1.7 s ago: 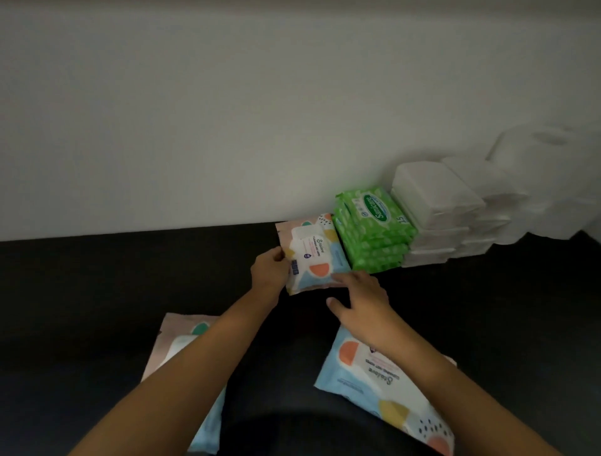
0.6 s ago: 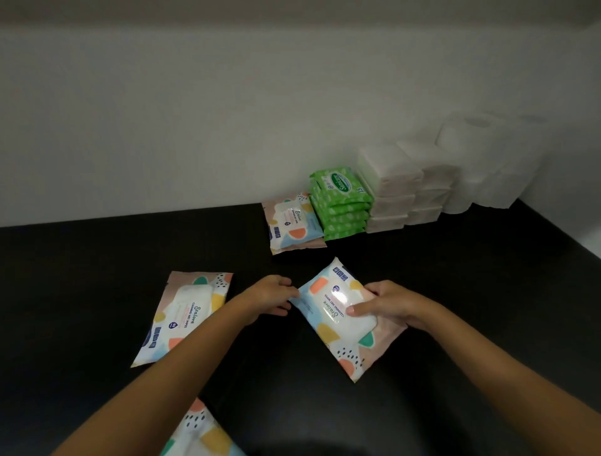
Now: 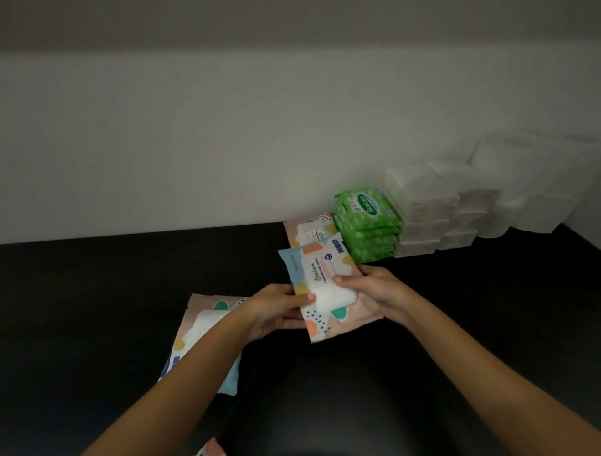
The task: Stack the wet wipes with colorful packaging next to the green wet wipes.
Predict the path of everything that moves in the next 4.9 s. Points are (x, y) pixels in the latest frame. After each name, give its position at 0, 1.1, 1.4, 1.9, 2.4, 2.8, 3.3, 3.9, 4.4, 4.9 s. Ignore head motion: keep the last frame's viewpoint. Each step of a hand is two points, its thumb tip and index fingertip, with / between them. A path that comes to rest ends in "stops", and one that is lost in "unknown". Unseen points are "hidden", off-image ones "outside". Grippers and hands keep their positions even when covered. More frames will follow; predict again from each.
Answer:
colorful wet wipes pack: (328, 287) (318, 239) (316, 238) (316, 238) (316, 238) (316, 238) (316, 238) hidden hidden hidden
colorful wet wipes pack: (200, 331) (200, 331) (200, 331) (204, 347) (210, 344) (212, 325) (250, 318) (306, 237) (313, 232) (315, 231)
left hand: (315, 299)/(318, 292) (299, 240)/(292, 240) (280, 246)/(279, 238) (183, 326)/(172, 314) (208, 345)/(187, 326) (208, 329)/(205, 294) (242, 311)/(258, 284) (289, 252)/(290, 247) (292, 246)/(283, 236) (289, 240)/(281, 228)
right hand: (332, 282)/(332, 272) (343, 275)/(348, 264) (332, 287)/(335, 277) (254, 330)/(263, 311) (229, 343)/(244, 323) (258, 300)/(268, 269) (269, 301)/(265, 288) (331, 236)/(331, 233) (336, 249)/(341, 234) (328, 289)/(321, 275)

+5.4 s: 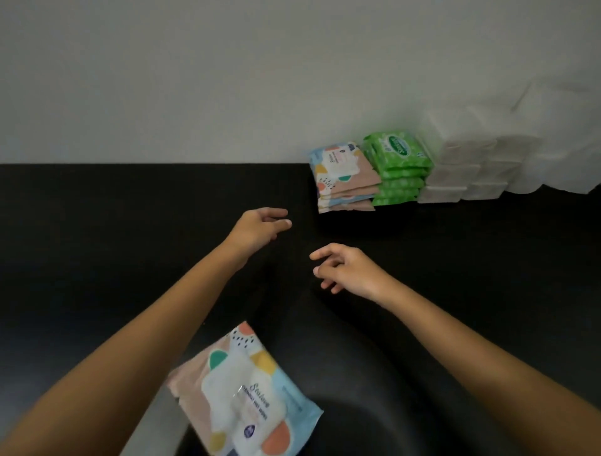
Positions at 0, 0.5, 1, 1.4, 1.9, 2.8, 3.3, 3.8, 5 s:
colorful wet wipes pack: (244, 397) (254, 401) (253, 396) (242, 338) (280, 217) (341, 161) (343, 167) (341, 166) (333, 168)
stack of colorful wet wipes: hidden hidden hidden hidden hidden hidden (344, 191) (341, 189) (332, 189)
left hand: (290, 220)/(289, 208) (219, 317)/(219, 304) (197, 332)/(200, 358) (192, 277)/(210, 296) (252, 238)/(260, 237) (324, 147)/(321, 147) (330, 147)/(321, 158) (336, 163)/(335, 166) (320, 152)/(329, 162)
right hand: (310, 268)/(306, 256) (232, 357)/(244, 304) (228, 365)/(231, 333) (248, 285)/(258, 279) (313, 212)/(319, 199) (362, 172)/(360, 181) (370, 169)/(372, 175) (360, 177)/(355, 186) (352, 178)/(341, 178)

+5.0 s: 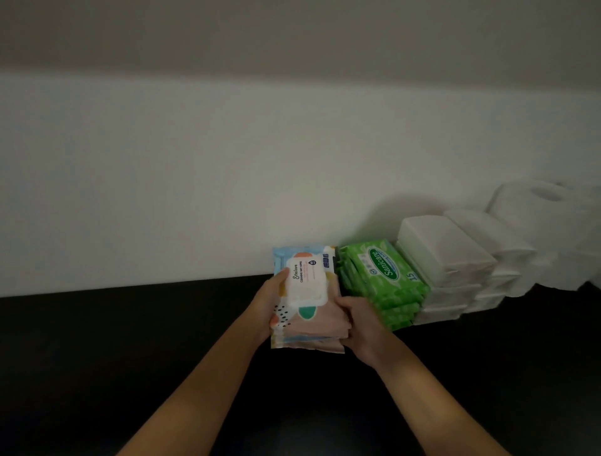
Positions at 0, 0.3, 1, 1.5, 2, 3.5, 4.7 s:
colorful wet wipes pack: (307, 289) (307, 289) (232, 300) (221, 286) (225, 284) (190, 285) (190, 285)
stack of colorful wet wipes: (308, 320) (308, 320) (234, 331) (220, 316) (222, 316) (191, 316) (191, 316)
left hand: (289, 272)/(301, 280) (288, 273)/(295, 278) (211, 285)/(217, 288) (204, 271)/(215, 277) (206, 268)/(219, 275) (144, 257)/(145, 265) (381, 263)/(382, 272)
right hand: (333, 303)/(319, 304) (329, 282)/(319, 292) (255, 292)/(251, 297) (242, 280)/(232, 284) (243, 274)/(233, 280) (234, 278)/(243, 280) (413, 290)/(398, 295)

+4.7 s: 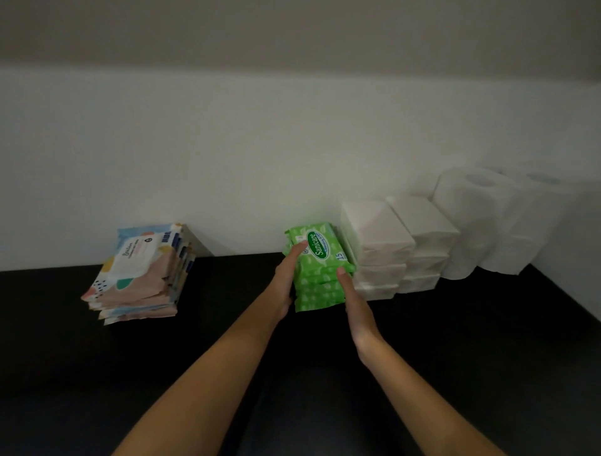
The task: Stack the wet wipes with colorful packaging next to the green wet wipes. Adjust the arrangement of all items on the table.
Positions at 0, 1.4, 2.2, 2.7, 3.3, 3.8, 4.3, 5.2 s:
stack of green wet wipes: (317, 265) (243, 277) (237, 257) (236, 258) (231, 259) stops
left hand: (310, 244)/(318, 253) (238, 266)/(254, 270) (229, 242)/(217, 234) (224, 233)/(228, 233) (224, 236)/(242, 245) (223, 235)/(241, 242) (222, 235)/(239, 242) (341, 237)/(315, 230)
right hand: (337, 268)/(329, 273) (251, 281)/(247, 295) (258, 249)/(243, 260) (244, 239)/(230, 248) (240, 240)/(221, 250) (244, 232)/(224, 243) (251, 225)/(226, 240) (434, 291)/(422, 294)

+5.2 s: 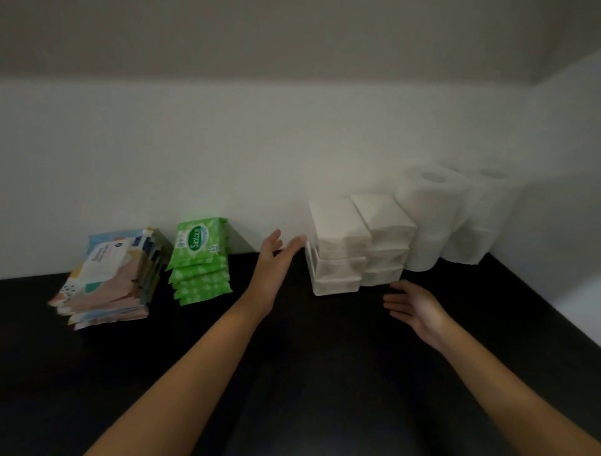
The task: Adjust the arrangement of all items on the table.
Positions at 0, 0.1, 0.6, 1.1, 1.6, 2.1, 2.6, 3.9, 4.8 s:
stack of white tissue packs: (360, 242) (360, 242) (359, 242) (323, 241) (301, 241) (303, 237) stops
left hand: (301, 234)/(280, 229) (318, 237)/(293, 236) (338, 215)/(340, 241) (296, 226)/(302, 234) (270, 224)/(280, 230) (273, 219)/(281, 233) (273, 220)/(280, 233) (286, 278)/(263, 250) (276, 227)/(253, 211)
right hand: (394, 282)/(385, 286) (412, 268)/(406, 273) (409, 209)/(388, 239) (359, 219)/(350, 235) (333, 219)/(331, 233) (334, 218)/(333, 227) (334, 214)/(330, 227) (327, 266)/(335, 250) (329, 223)/(344, 205)

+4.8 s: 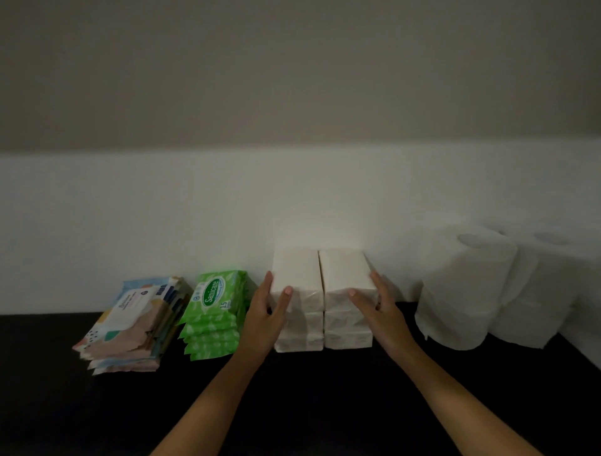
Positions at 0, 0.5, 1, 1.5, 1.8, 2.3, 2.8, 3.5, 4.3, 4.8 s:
stack of toilet paper rolls: (499, 287) (499, 287) (499, 287) (503, 287) (498, 284) (479, 286) (479, 283) (477, 285) (478, 283) (470, 284)
left hand: (291, 288)/(271, 269) (352, 277)/(345, 251) (432, 302)/(415, 293) (443, 256)/(416, 286) (461, 248)/(431, 268) (445, 254)/(408, 270) (444, 242)/(411, 267) (442, 269)/(419, 268) (435, 271)/(420, 270) (417, 262)/(399, 270)
right hand: (348, 288)/(369, 267) (436, 303)/(450, 293) outside (589, 274)/(560, 276) (589, 270)/(551, 270) (565, 272)/(530, 277) (557, 267)/(530, 264) (562, 267)/(529, 268) (563, 264)/(538, 260) (560, 265)/(527, 264)

